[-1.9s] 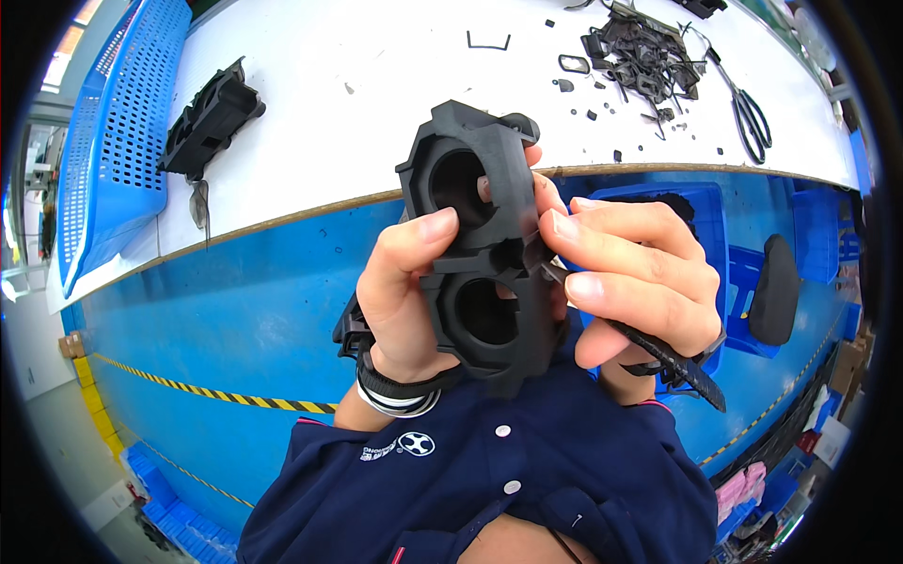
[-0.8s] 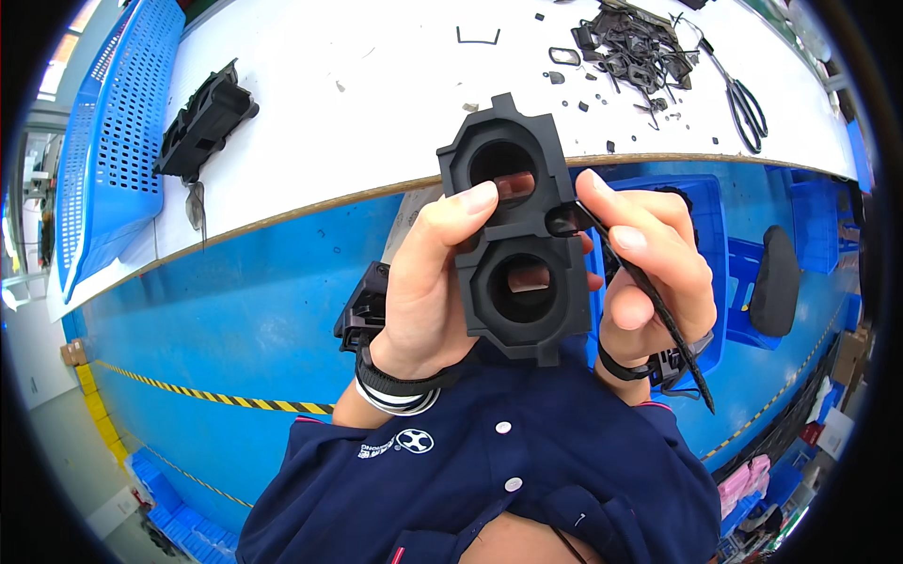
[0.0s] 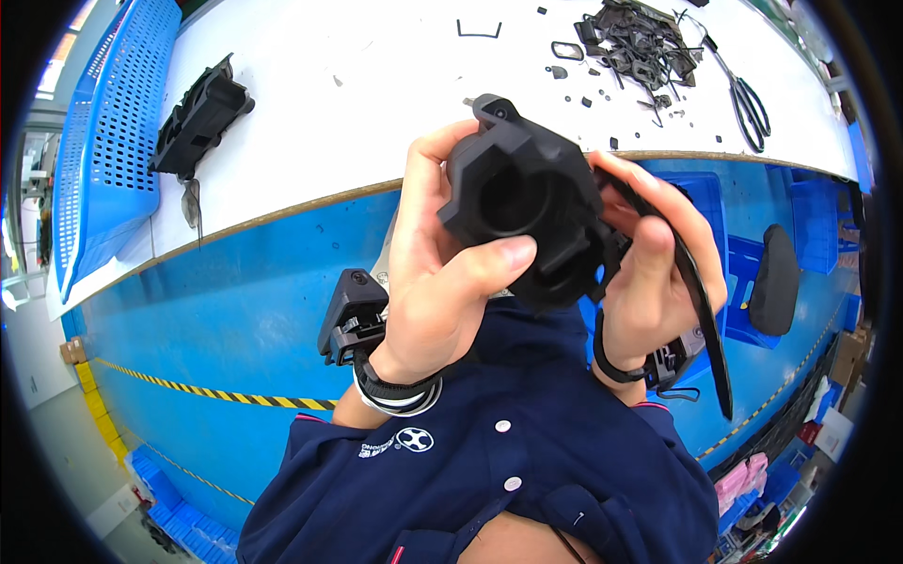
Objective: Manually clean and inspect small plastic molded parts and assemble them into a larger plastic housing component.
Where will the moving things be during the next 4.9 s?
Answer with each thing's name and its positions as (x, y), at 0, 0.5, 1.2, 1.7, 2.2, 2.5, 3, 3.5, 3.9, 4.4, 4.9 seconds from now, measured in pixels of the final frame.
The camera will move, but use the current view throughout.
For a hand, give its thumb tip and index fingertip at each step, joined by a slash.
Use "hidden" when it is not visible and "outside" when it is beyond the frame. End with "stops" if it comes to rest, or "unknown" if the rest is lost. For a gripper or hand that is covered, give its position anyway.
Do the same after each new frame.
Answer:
black twin-bore plastic housing: (529, 209) (457, 233) (428, 229) (441, 230) (475, 249) (481, 249) (478, 230) (462, 263) (466, 260) (468, 266) (481, 240)
black tape-wrapped trimming knife: (689, 275) (760, 179) (754, 177) (656, 281) (644, 321) (639, 347) (644, 368) (742, 138) (665, 282) (675, 295) (775, 208)
left hand: (522, 245)/(487, 125) (398, 282)/(457, 107) (328, 165)/(476, 124) (309, 189)/(488, 110) (386, 179)/(495, 138) (405, 176)/(503, 126) (403, 152)/(484, 102) (376, 165)/(497, 104) (364, 176)/(497, 110) (383, 208)/(486, 112) (495, 266)/(460, 104)
right hand: (654, 222)/(632, 163) (720, 92)/(707, 71) (698, 96)/(696, 73) (589, 335)/(577, 245) (559, 381)/(552, 304) (549, 404)/(540, 335) (536, 356)/(543, 306) (657, 66)/(662, 50) (603, 347)/(574, 249) (568, 341)/(554, 251) (721, 132)/(715, 100)

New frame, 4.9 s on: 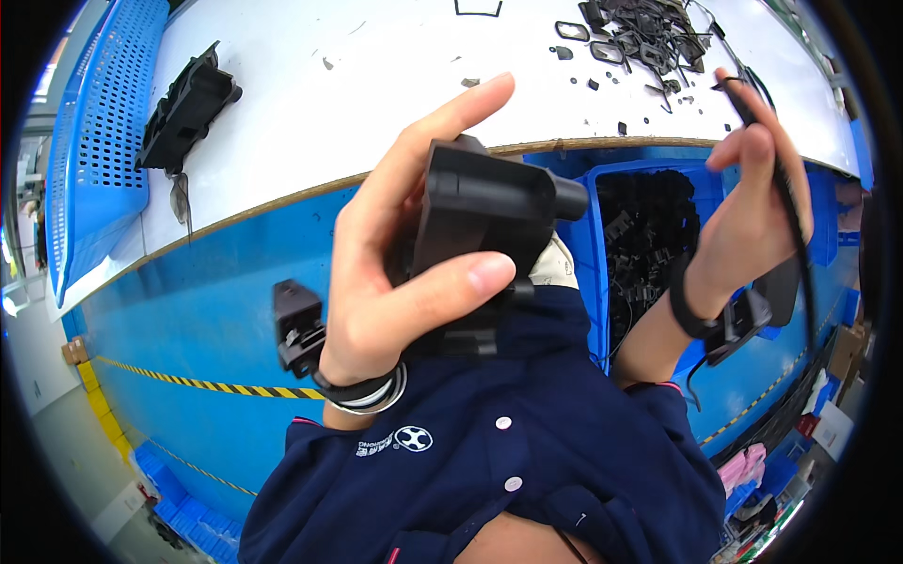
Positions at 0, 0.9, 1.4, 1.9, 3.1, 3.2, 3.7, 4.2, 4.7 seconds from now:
black twin-bore plastic housing: (483, 233) (422, 110) (424, 119) (420, 112) (403, 104) (410, 103) (516, 119) (515, 164) (544, 184)
black tape-wrapped trimming knife: (790, 204) (635, 166) (629, 163) (677, 163) (643, 184) (641, 166) (743, 159) (739, 229) (723, 288)
left hand: (500, 263)/(458, 85) (413, 146)/(462, 34) (416, 154)/(469, 40) (413, 156)/(460, 38) (422, 138)/(457, 44) (436, 129)/(462, 42) (519, 173)/(507, 37) (528, 221)/(550, 38) (554, 217)/(585, 53)
right hand: (737, 121)/(730, 88) (531, 175)/(518, 114) (528, 176)/(514, 124) (554, 168)/(565, 79) (473, 109)/(482, 61) (492, 86)/(500, 41) (696, 177)/(661, 48) (704, 338)/(664, 179) (632, 332)/(655, 194)

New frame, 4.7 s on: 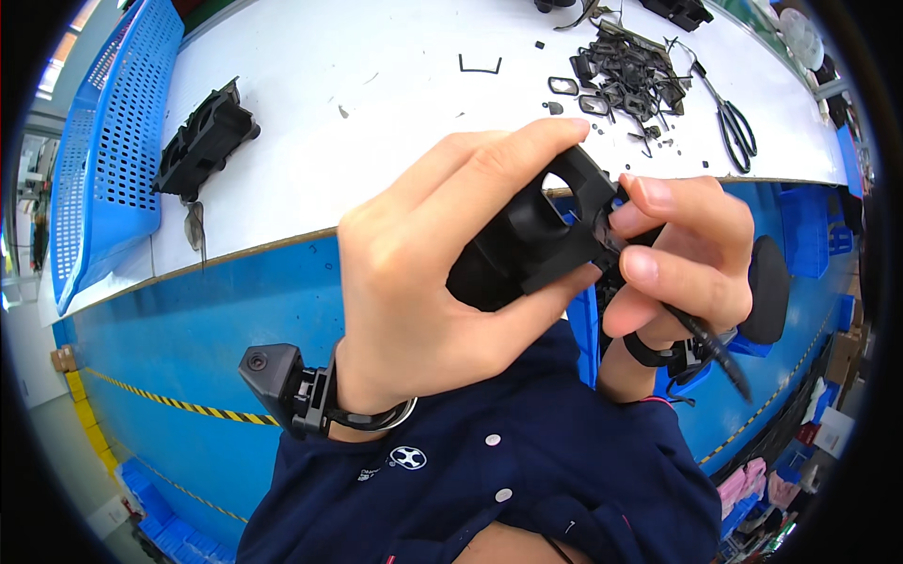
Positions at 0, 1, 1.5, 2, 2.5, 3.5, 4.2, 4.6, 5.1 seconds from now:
black twin-bore plastic housing: (533, 233) (502, 304) (504, 277) (509, 286) (508, 299) (514, 305) (526, 311) (514, 300) (516, 306)
black tape-wrapped trimming knife: (677, 310) (672, 365) (663, 346) (653, 367) (657, 372) (648, 399) (712, 310) (601, 388) (607, 395)
left hand: (542, 259)/(569, 124) (507, 367)/(559, 229) (514, 340)/(509, 255) (521, 350)/(525, 270) (528, 356)/(534, 286) (533, 360)/(541, 309) (527, 362)/(543, 304) (523, 343)/(531, 295) (525, 353)/(534, 308)
right hand: (604, 348)/(620, 240) (591, 376)/(589, 335) (594, 376)/(594, 317) (581, 367)/(577, 318) (589, 377)/(585, 326) (577, 395)/(579, 349) (652, 272)/(630, 265) (573, 313)/(545, 284) (579, 319)/(548, 290)

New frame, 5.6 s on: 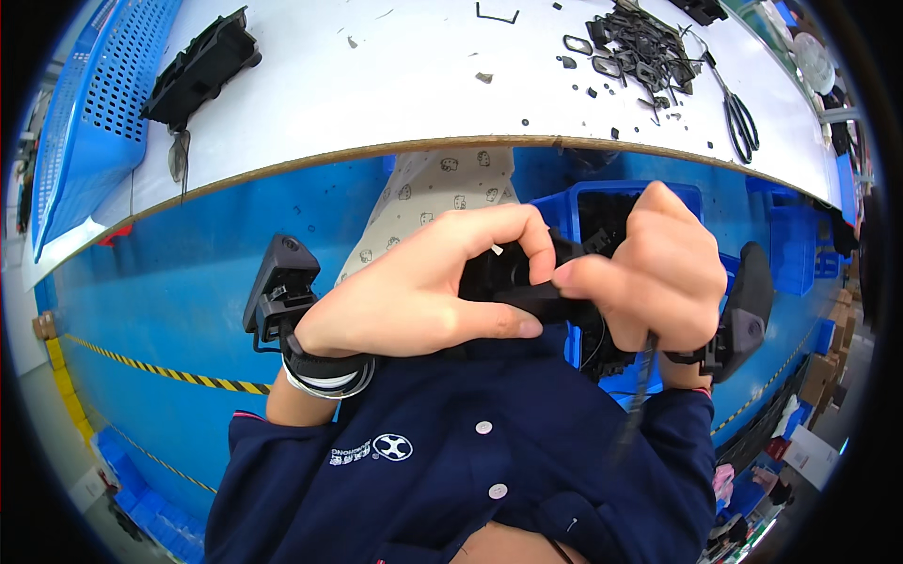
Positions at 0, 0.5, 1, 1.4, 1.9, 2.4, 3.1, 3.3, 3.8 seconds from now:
black twin-bore plastic housing: (519, 279) (453, 170) (510, 202) (510, 183) (571, 195) (423, 236) (449, 307) (465, 313) (537, 243)
black tape-wrapped trimming knife: (645, 367) (648, 308) (646, 253) (653, 211) (718, 209) (735, 258) (675, 389) (642, 405) (703, 253)
left hand: (523, 337)/(534, 283) (457, 223)/(465, 157) (487, 237)/(529, 191) (509, 214)/(507, 59) (562, 322)/(405, 10) (234, 91)/(410, 122) (446, 95)/(501, 224) (536, 122)/(518, 219) (378, 49)/(537, 124)
right hand: (587, 284)/(580, 257) (670, 86)/(670, 81) (576, 199)/(580, 205) (555, 172)/(558, 191) (638, 156)/(608, 123) (829, 311)/(665, 229) (576, 327)/(574, 311) (570, 317)/(555, 299) (672, 145)/(680, 106)

